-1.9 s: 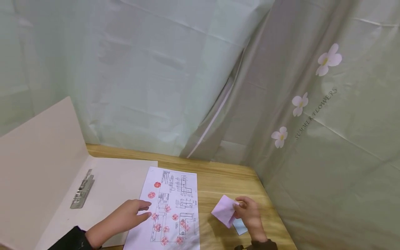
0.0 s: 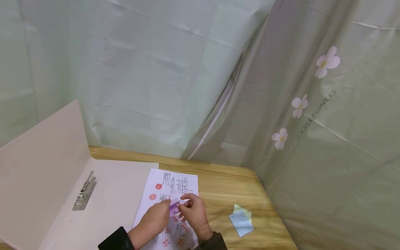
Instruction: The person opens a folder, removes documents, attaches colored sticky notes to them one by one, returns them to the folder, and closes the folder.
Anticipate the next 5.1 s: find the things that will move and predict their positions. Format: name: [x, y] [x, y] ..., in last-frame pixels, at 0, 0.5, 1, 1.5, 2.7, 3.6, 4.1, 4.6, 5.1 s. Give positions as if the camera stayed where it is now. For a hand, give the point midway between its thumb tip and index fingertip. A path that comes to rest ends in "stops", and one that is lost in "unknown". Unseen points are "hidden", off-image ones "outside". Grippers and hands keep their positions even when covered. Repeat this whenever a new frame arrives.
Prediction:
purple sticky note pad: [176, 207] [175, 209] [176, 212] [179, 213] [186, 210] [213, 202] stops
single purple sticky note: hidden hidden [169, 199] [168, 201] [169, 195] [162, 186] [165, 182] [164, 190] [165, 193]
left hand: [162, 206] [162, 205] [159, 201] [159, 201] [159, 194] [152, 188] [155, 187] [155, 193] [155, 199]
right hand: [172, 203] [174, 208] [180, 210] [184, 212] [189, 214] [216, 208] stops

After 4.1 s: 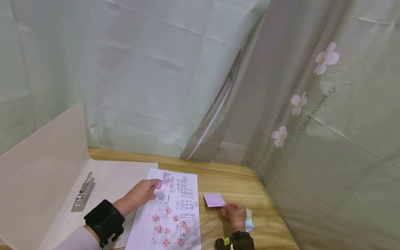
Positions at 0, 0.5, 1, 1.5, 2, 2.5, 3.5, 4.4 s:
single purple sticky note: [164, 182] [163, 189] [164, 193] [163, 198] [162, 201] [162, 201] [159, 201] [158, 201]
left hand: [153, 187] [154, 193] [154, 199] [153, 207] [151, 208] [150, 208] [149, 206] [147, 205]
right hand: [218, 207] [218, 207] [217, 207] [218, 207] [210, 202] [197, 197] [158, 201] [156, 202]

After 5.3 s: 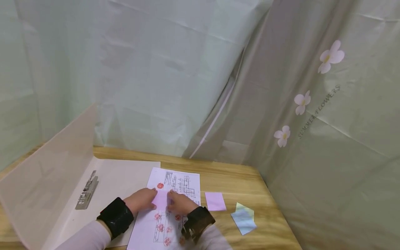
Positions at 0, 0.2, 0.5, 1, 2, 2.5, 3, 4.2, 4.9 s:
blue sticky note pad: [244, 222] [244, 222] [244, 222] [244, 222] [240, 222] [240, 221] [238, 222] [196, 195] [183, 192]
left hand: [149, 203] [150, 203] [150, 200] [152, 198] [153, 200] [153, 200] [154, 202] [173, 198] [169, 189]
right hand: [159, 204] [159, 204] [168, 201] [197, 206] [239, 222] [239, 224] [243, 220] [199, 198] [186, 195]

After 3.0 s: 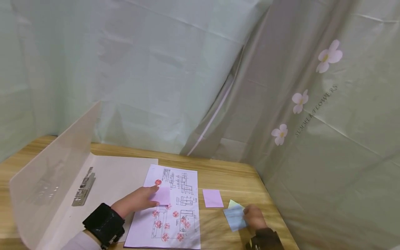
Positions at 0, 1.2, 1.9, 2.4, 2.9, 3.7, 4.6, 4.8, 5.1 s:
blue sticky note pad: [236, 219] [195, 191] [182, 188] [180, 186] [179, 185] [180, 188] [180, 189] [181, 190] [183, 191]
left hand: [152, 199] [171, 195] [167, 186] [169, 185] [172, 187] [168, 184] [165, 183] [164, 182] [161, 182]
right hand: [240, 216] [197, 195] [183, 192] [177, 193] [174, 194] [174, 195] [175, 196] [177, 196] [181, 196]

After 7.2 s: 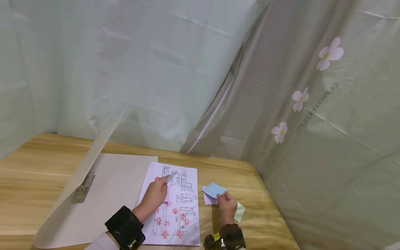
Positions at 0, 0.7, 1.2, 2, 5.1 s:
single blue sticky note: [171, 177] [183, 187] [188, 195] [187, 201] [185, 208]
left hand: [162, 179] [172, 190] [178, 197] [180, 208] unknown
right hand: [214, 194] [211, 192] [208, 193] [205, 193] [182, 210]

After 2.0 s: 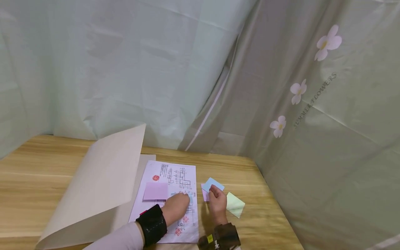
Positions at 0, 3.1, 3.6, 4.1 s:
right hand: [204, 190] [181, 208] stops

